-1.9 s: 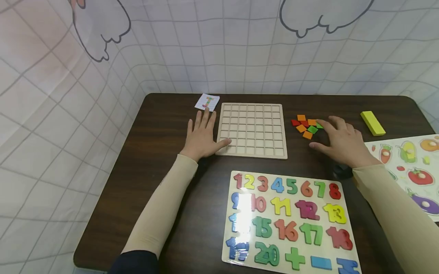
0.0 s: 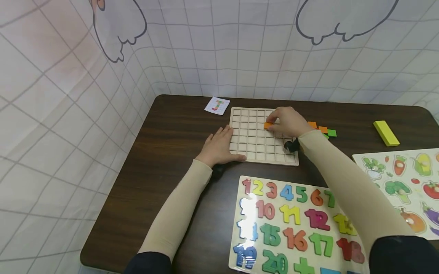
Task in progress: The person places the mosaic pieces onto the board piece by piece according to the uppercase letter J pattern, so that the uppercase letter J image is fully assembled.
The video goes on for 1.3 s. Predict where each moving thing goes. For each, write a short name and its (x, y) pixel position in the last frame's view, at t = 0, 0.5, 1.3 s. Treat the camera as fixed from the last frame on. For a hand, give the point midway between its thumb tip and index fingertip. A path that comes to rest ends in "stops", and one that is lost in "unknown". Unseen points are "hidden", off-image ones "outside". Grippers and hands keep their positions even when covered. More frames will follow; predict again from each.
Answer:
orange square tile: (268, 126) (255, 119) (253, 119)
right hand: (265, 126) (252, 119) (253, 118)

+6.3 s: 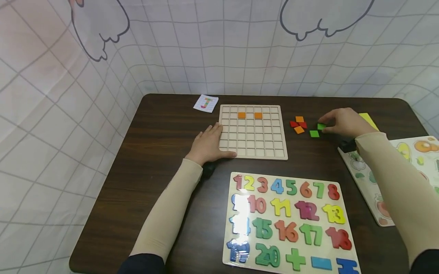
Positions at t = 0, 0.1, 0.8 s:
green square tile: (321, 126) (321, 127) (298, 118)
right hand: (316, 127) (317, 127) (294, 119)

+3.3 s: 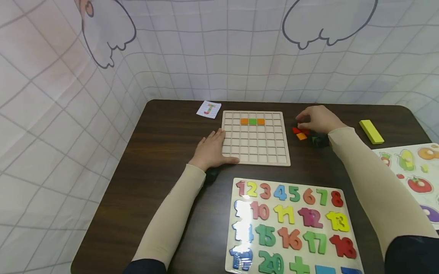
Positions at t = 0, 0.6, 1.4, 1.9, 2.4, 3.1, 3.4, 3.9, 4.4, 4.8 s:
orange square tile: (302, 125) (303, 124) (278, 123) (255, 126) stops
right hand: (293, 124) (297, 125) (273, 125) (250, 128) (247, 129) (274, 128) (287, 131) (294, 135) (308, 138) (309, 140)

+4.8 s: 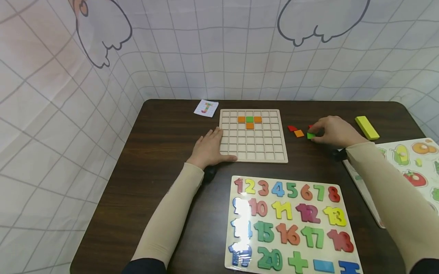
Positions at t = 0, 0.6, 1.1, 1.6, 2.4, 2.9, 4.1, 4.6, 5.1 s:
green square tile: (311, 136) (267, 132) (251, 132) stops
orange square tile: (299, 133) hidden hidden hidden (301, 133) (303, 136) (251, 140) stops
right hand: (306, 137) (264, 132) (248, 134) (254, 132) (294, 135) (298, 137) (248, 140) (254, 136) (293, 128)

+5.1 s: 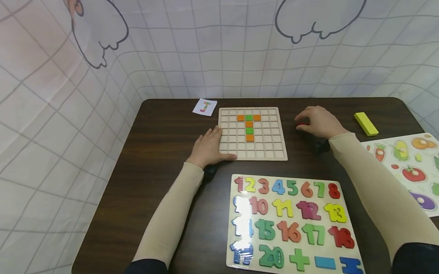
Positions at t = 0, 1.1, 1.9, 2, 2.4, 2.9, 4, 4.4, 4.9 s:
red quarter-circle tile: hidden (312, 124) (289, 130) (283, 131) (261, 139) (251, 144) stops
right hand: (292, 126) (307, 125) (284, 131) (278, 133) (256, 142) (246, 145) (291, 126) (296, 125) (295, 127)

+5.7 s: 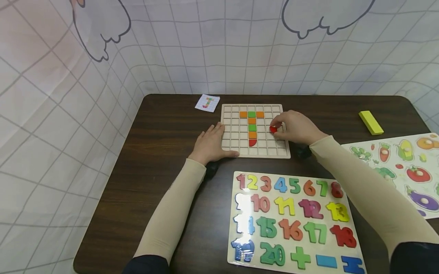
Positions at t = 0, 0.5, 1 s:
red quarter-circle tile: (273, 129) (248, 140) (243, 142)
right hand: (270, 131) (247, 140) (242, 142)

